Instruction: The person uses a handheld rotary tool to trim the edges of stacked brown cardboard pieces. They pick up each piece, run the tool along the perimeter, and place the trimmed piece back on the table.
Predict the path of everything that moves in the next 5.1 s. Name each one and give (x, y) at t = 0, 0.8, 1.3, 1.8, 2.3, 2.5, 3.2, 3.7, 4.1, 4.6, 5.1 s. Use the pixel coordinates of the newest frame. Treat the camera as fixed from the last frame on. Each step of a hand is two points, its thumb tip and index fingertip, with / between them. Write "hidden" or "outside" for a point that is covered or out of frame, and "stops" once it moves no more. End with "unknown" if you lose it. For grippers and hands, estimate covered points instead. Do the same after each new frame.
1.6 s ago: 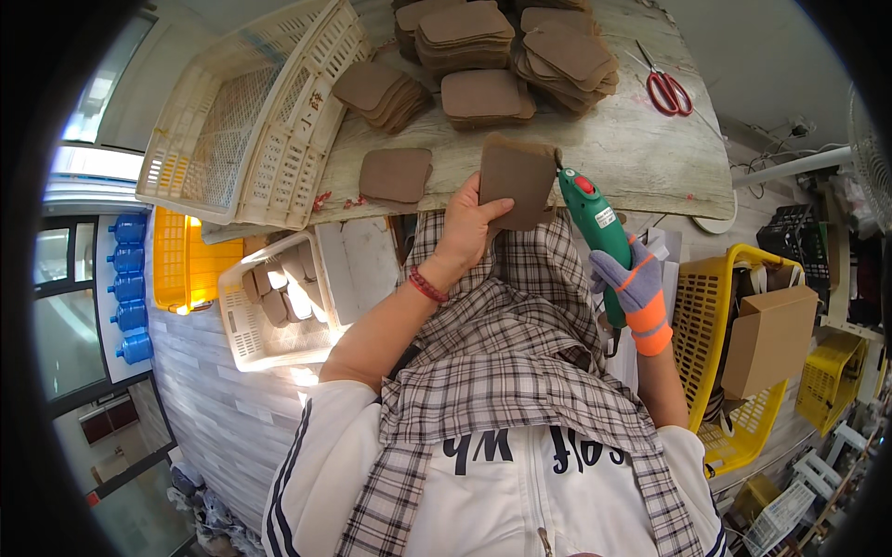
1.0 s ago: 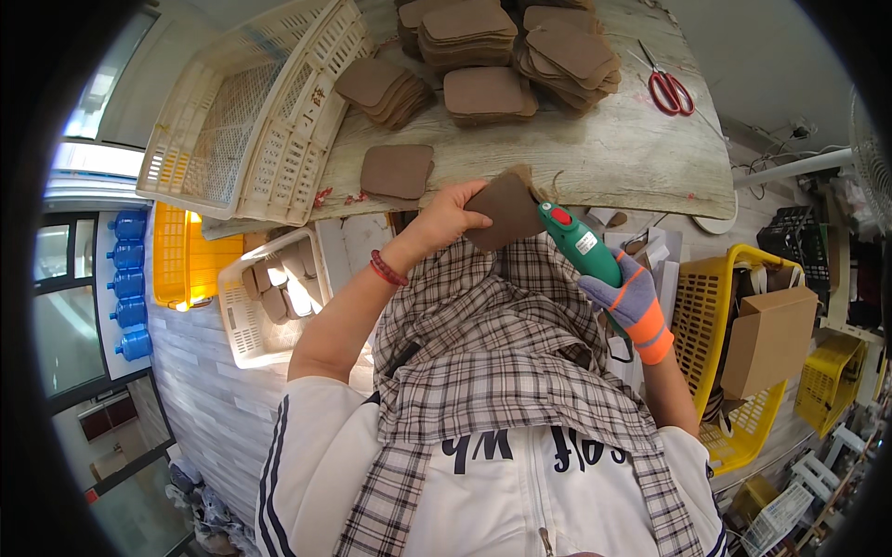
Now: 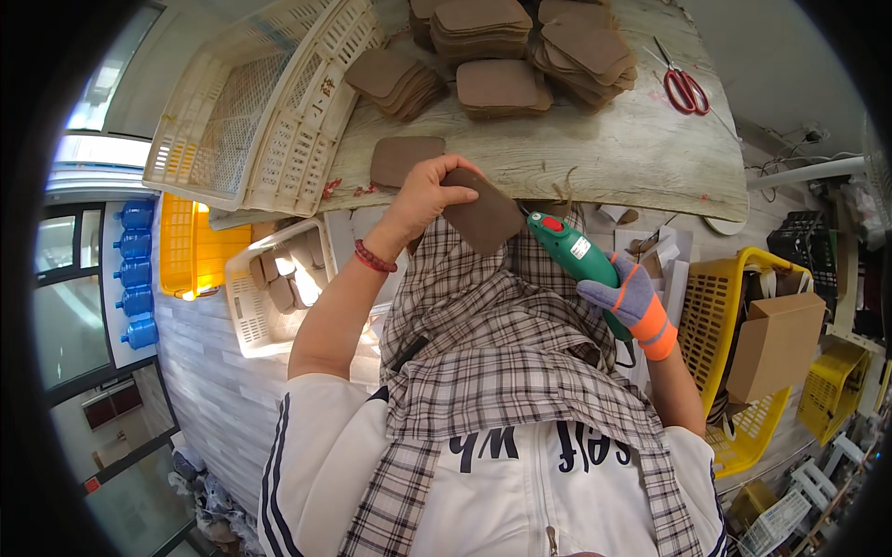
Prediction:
green electric cutter: (576, 253) (562, 248) (593, 230) (580, 238) (611, 236) (587, 243) (562, 281) (560, 284) (553, 283) (560, 274) (567, 265)
brown cardboard piece: (482, 212) (492, 238) (489, 176) (488, 153) (492, 207) (474, 267) (465, 251) (472, 262) (466, 269) (430, 220) (405, 159)
left hand: (477, 196)/(480, 180) (493, 224)/(511, 181) (469, 169)/(463, 155) (492, 163)/(483, 146) (473, 209)/(486, 171) (471, 259)/(485, 222) (469, 239)/(472, 225) (486, 255)/(486, 246) (484, 262)/(502, 204) (434, 202)/(428, 169) (377, 159)/(363, 140)
right hand: (579, 286)/(585, 266) (566, 283)/(576, 266) (585, 259)/(592, 243) (570, 266)/(584, 250) (601, 265)/(610, 254) (578, 277)/(592, 260) (559, 321)/(577, 279) (560, 322)/(577, 275) (555, 322)/(570, 276) (561, 312)/(579, 272) (565, 303)/(583, 269)

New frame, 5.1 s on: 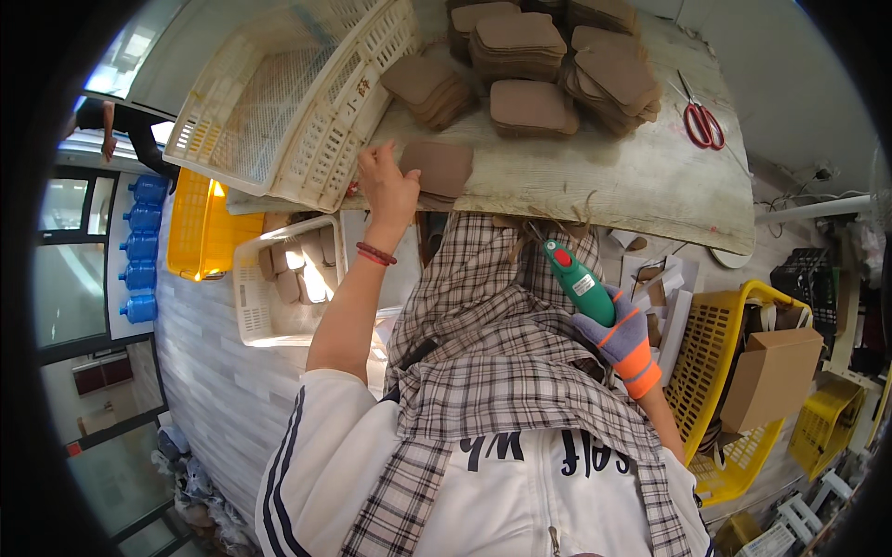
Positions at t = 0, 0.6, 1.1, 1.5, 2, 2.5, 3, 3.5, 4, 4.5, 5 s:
green electric cutter: (578, 284) (593, 267) (599, 242) (611, 234) (612, 237) (618, 233) (628, 237) (613, 268) (605, 259) (599, 264) (590, 270)
brown cardboard piece: (528, 103) (528, 103) (520, 89) (531, 129) (542, 146) (556, 169) (563, 189) (542, 206) (540, 226) (514, 213) (517, 226)
left hand: (403, 164)/(392, 144) (524, 114)/(515, 83) (516, 107)/(498, 107) (538, 146)/(526, 121) (543, 157)/(535, 132) (560, 184)/(554, 156) (556, 207)/(560, 177) (524, 218)/(545, 191) (524, 232)/(540, 211) (506, 200)/(504, 186) (514, 212)/(516, 193)
right hand: (574, 320)/(593, 289) (585, 299)/(603, 277) (589, 268)/(604, 253) (599, 263)/(609, 251) (604, 266)/(612, 256) (607, 265)/(616, 253) (619, 268)/(629, 250) (608, 300)/(620, 281) (598, 290)/(609, 273) (597, 297)/(603, 281) (589, 304)/(599, 283)

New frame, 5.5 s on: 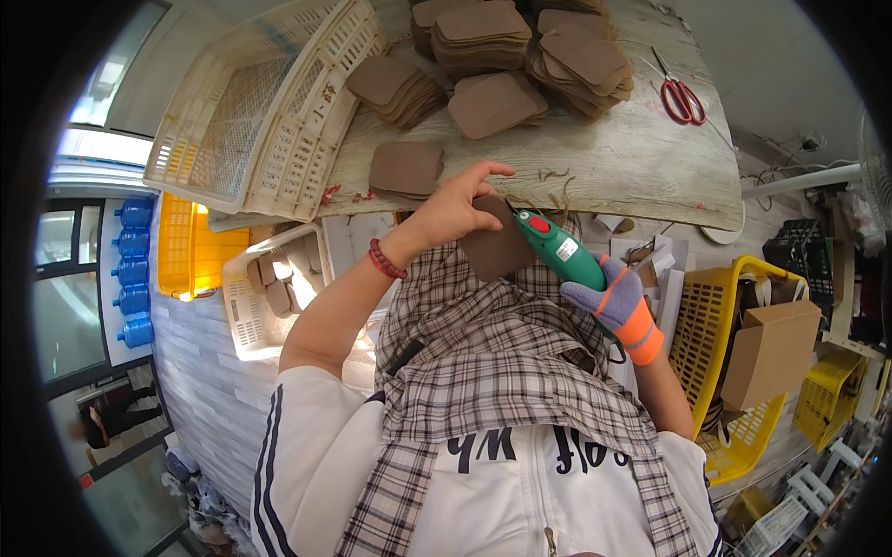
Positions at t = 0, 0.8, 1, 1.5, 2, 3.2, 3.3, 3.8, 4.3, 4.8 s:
green electric cutter: (562, 252) (580, 245) (584, 248) (587, 236) (585, 230) (599, 220) (601, 218) (605, 250) (590, 253) (584, 254)
brown cardboard piece: (495, 238) (393, 168) stops
brown cardboard piece: (493, 104) (493, 104) (498, 102) (478, 109) (492, 133) (530, 171) (532, 177) (520, 189) (518, 223) (480, 220)
left hand: (495, 226)/(513, 174) (468, 117)/(458, 87) (483, 115)/(469, 87) (477, 117)/(462, 110) (502, 150)/(485, 130) (536, 193)/(531, 167) (537, 199)/(533, 172) (506, 211)/(513, 172) (504, 240)/(521, 206) (474, 205)/(472, 192)
right hand: (563, 288)/(574, 263) (577, 275)/(587, 262) (580, 276)/(590, 264) (581, 265)/(590, 252) (579, 260)/(588, 251) (591, 252)/(598, 241) (593, 249)/(601, 236) (601, 283)/(611, 267) (586, 286)/(598, 266) (584, 289)/(590, 273)

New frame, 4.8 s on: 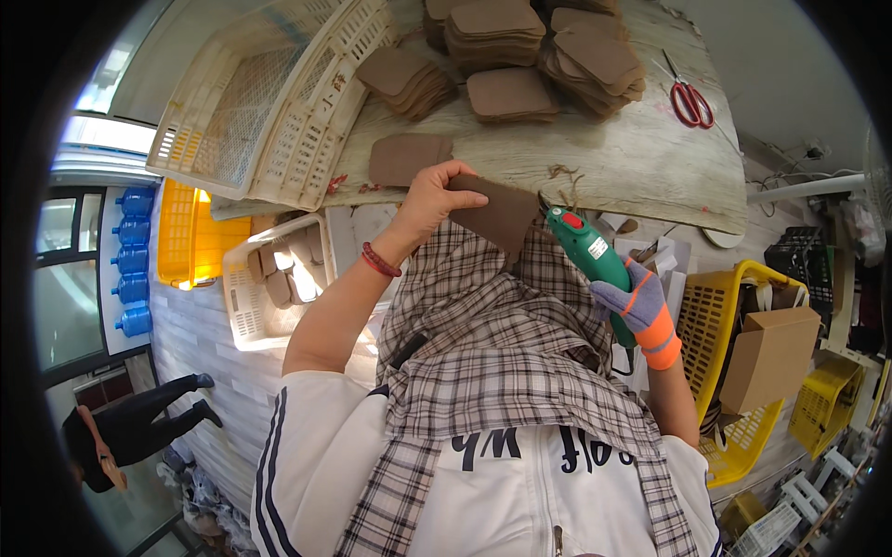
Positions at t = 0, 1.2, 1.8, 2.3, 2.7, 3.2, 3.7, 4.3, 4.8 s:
green electric cutter: (591, 252) (562, 259) (567, 233) (579, 244) (589, 238) (594, 232) (600, 232) (600, 228) (605, 226)
brown cardboard piece: (493, 213) (487, 241) (478, 233) (401, 159) stops
brown cardboard piece: (506, 92) (506, 92) (506, 92) (506, 92) (506, 92) (512, 108) (491, 120) (522, 131) (535, 151)
left hand: (482, 200)/(481, 187) (497, 225)/(497, 215) (484, 213)/(490, 187) (410, 126)/(403, 104) (503, 98)/(490, 72) (506, 123)/(486, 120) (500, 138)/(489, 122) (524, 150)/(517, 127) (535, 169)/(533, 144)
right hand: (591, 287)/(596, 272) (566, 295)/(574, 272) (565, 266)/(572, 248) (577, 276)/(585, 260) (583, 267)/(592, 257) (586, 256)/(596, 248) (590, 258)/(600, 250) stops

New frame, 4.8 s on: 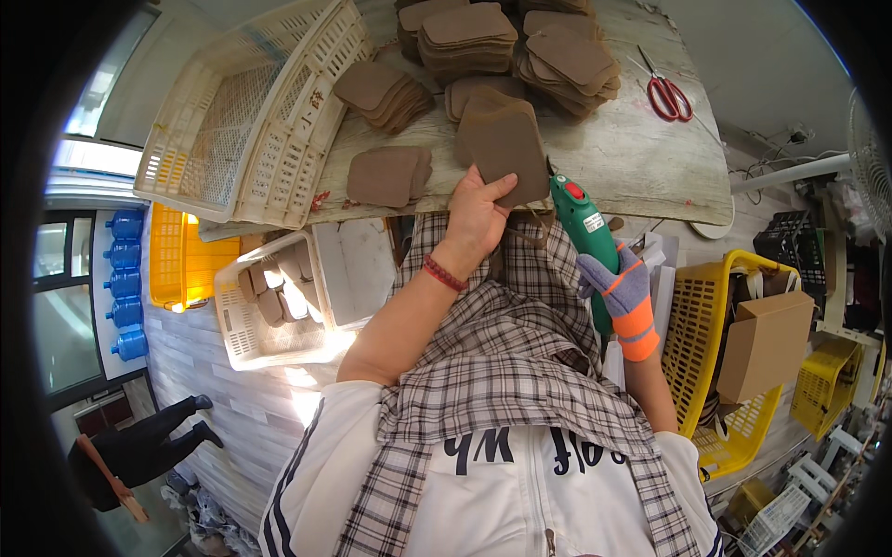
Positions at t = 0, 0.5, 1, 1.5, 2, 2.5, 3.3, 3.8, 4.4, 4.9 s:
green electric cutter: (587, 227) (594, 221) (588, 252) (572, 246) (567, 251) (561, 258) (546, 258) (546, 249) (571, 245) (582, 239)
brown cardboard piece: (509, 157) (522, 183) (500, 200) (501, 228) (466, 216) (459, 220) (473, 247) (418, 192) (378, 174) (378, 174)
brown cardboard piece: (486, 114) (486, 114) (486, 114) (486, 114) (486, 114) (486, 114) (486, 114) (486, 114) (489, 125) (499, 140)
left hand: (513, 174)/(510, 150) (520, 203)/(521, 177) (484, 215)/(497, 184) (485, 239)/(506, 212) (457, 204)/(450, 187) (451, 201)/(450, 188) (474, 231)/(486, 181) (403, 178)/(405, 137) (495, 148)/(467, 135) (502, 156)/(497, 142)
right hand: (580, 258)/(588, 248) (588, 252)/(594, 240) (588, 283)/(594, 268) (571, 279)/(578, 262) (569, 283)/(573, 271) (566, 291)/(569, 275) (551, 294)/(558, 271) (550, 281)/(555, 262) (569, 274)/(578, 267) (573, 270)/(584, 260)

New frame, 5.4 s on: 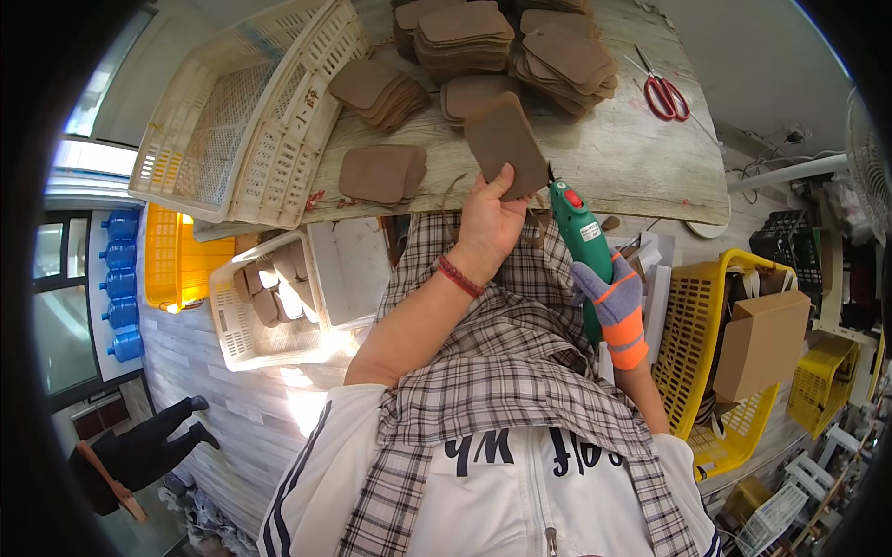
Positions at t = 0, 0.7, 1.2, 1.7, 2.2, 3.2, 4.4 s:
green electric cutter: (581, 233) (593, 221) (600, 242) (583, 248) (576, 256) (554, 263) (576, 246)
brown cardboard piece: (506, 146) (527, 173) (516, 187) (512, 224) (478, 214) (478, 245) (369, 171)
left hand: (506, 165)/(505, 150) (526, 191)/(525, 174) (501, 200)/(508, 180) (497, 231)/(507, 211) (465, 198)/(465, 185) (484, 226)/(487, 214) (478, 110)/(468, 84)
right hand: (573, 266)/(583, 253) (582, 252)/(592, 240) (594, 276)/(604, 260) (581, 284)/(590, 267) (579, 291)/(585, 278) (559, 298)/(565, 279) (575, 274)/(583, 270)

